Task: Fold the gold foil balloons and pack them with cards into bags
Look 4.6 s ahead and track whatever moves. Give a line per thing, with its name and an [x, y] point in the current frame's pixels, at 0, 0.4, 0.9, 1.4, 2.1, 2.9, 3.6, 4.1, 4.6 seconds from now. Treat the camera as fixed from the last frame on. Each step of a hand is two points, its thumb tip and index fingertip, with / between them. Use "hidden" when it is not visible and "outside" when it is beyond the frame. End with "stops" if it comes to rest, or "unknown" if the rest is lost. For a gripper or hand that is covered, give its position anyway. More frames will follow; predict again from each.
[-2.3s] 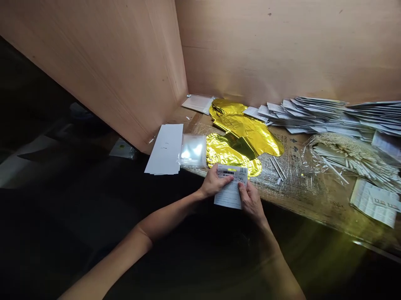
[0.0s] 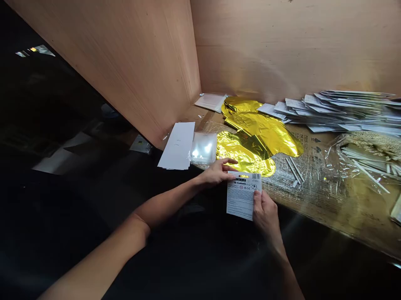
white printed card: [243, 196] [240, 193] [254, 190] [263, 191] [264, 190] [262, 193] [263, 176] [263, 169] [261, 175]
clear plastic bag: [235, 173] [240, 186] [254, 187] [262, 187] [263, 188] [261, 191] [263, 177] [263, 171] [262, 175]
left hand: [241, 176]/[238, 165] [243, 174]/[242, 170] [258, 193]/[257, 191] [255, 203]/[263, 188] [255, 209]/[262, 189] [259, 211]/[260, 201] [262, 190]/[260, 187] [259, 177]/[260, 179] [251, 183]/[253, 187]
right hand: [254, 189]/[250, 199] [253, 189]/[248, 194] [251, 201]/[249, 213] [263, 206]/[261, 212] unknown

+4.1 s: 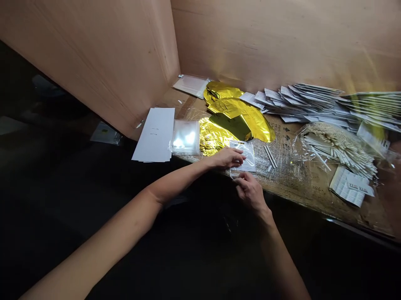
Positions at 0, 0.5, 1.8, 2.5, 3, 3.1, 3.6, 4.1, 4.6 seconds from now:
white printed card: [243, 157] [242, 163] [317, 81] hidden hidden hidden hidden hidden hidden
clear plastic bag: [243, 158] [242, 162] [317, 81] hidden hidden hidden hidden hidden hidden
gold foil balloon: [249, 122] [249, 122] [249, 127] [238, 115] [247, 138] [240, 154] [232, 159] [233, 168] [230, 170]
left hand: [240, 165]/[241, 166] [233, 171]/[234, 175] [237, 140]/[238, 126] [242, 98]/[247, 89] [231, 138]/[231, 140] [219, 174]/[221, 176] [226, 164]/[228, 156] [225, 165]/[225, 165] [230, 165]/[228, 167]
right hand: [238, 182]/[232, 180] [261, 205]/[263, 204] [330, 88]/[325, 104] [270, 135]/[274, 128] [261, 151]/[252, 145] [244, 180]/[234, 176] [241, 160]/[240, 164] [239, 171]/[239, 174] [233, 168]/[232, 170]

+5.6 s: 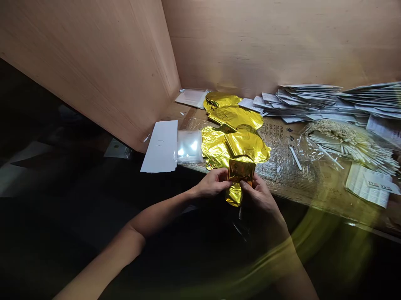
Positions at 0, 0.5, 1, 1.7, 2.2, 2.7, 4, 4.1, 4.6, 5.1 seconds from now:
white printed card: [160, 146] [160, 146] [160, 146] [148, 140] [146, 130] [210, 148] [225, 172] [223, 171] [226, 172] [222, 191]
gold foil balloon: [240, 172] [233, 189] [238, 186] [222, 182] [224, 185] [215, 168] hidden hidden hidden hidden
thin white straw: hidden hidden hidden hidden hidden hidden [294, 155] [293, 154] [243, 181] hidden
left hand: [235, 184]/[236, 180] [224, 197]/[237, 195] [160, 151]/[151, 145] [142, 140]/[146, 145] [142, 136]/[148, 143] [212, 157]/[210, 153] [225, 160]/[223, 157] [224, 161]/[224, 157] [225, 161]/[224, 159] [224, 165]/[222, 164]
right hand: [240, 181]/[236, 173] [236, 183]/[236, 186] [240, 181]/[237, 176] [227, 180]/[224, 176] [225, 179]/[221, 176] [223, 164]/[225, 167] [296, 160]/[298, 161] [298, 161]/[297, 162] [236, 169]/[240, 176] [231, 184]/[229, 190]

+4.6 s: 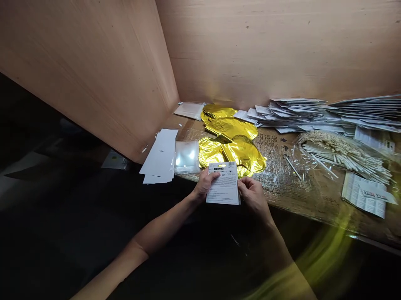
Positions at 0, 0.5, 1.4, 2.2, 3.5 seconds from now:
white printed card: [222, 183] [220, 203] [223, 201] [210, 209] [228, 214]
clear plastic bag: [187, 157] [187, 157] [187, 157] [188, 158] [221, 190]
left hand: [222, 172]/[220, 169] [221, 176]/[219, 175] [166, 156]/[157, 154] [206, 165]/[200, 148] [224, 179]/[221, 183]
right hand: [232, 180]/[237, 187] [228, 195]/[226, 201] [229, 199]/[225, 196] [217, 198]/[211, 200] [235, 206]/[229, 209]

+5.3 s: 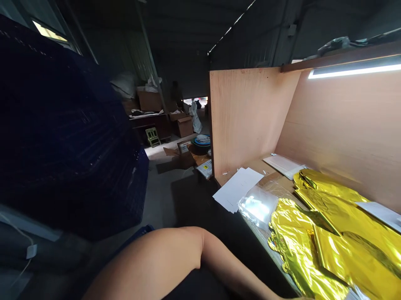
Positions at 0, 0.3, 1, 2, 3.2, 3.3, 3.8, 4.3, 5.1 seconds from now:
gold foil balloon: [354, 262] [354, 262] [354, 262] [354, 262] [374, 278] [365, 275] [358, 272] outside outside

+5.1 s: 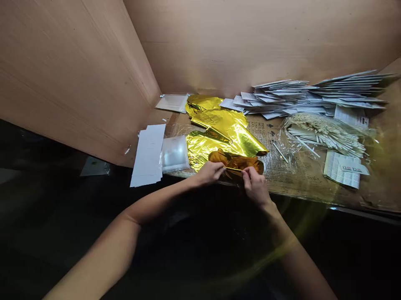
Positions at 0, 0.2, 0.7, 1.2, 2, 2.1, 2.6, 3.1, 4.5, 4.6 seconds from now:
gold foil balloon: [236, 164] [233, 166] [239, 178] [235, 168] [180, 141] [190, 148] [218, 156] [264, 139] [229, 169] [229, 167]
gold foil balloon: [247, 140] [247, 140] [247, 140] [247, 140] [231, 132] [234, 135] [242, 136] stops
left hand: [226, 170]/[222, 175] [228, 167]/[228, 162] [227, 189]/[235, 186] [231, 170]/[229, 171] [169, 142]/[170, 138] [173, 148]/[175, 143] [210, 155]/[207, 143] [250, 134]/[242, 131] [223, 190]/[226, 191] [221, 186]/[221, 188]
right hand: [243, 173]/[241, 175] [243, 165]/[242, 169] [242, 191]/[236, 187] [248, 165]/[251, 173] [238, 143]/[240, 141] [228, 140]/[231, 138] [213, 150]/[217, 150] unknown

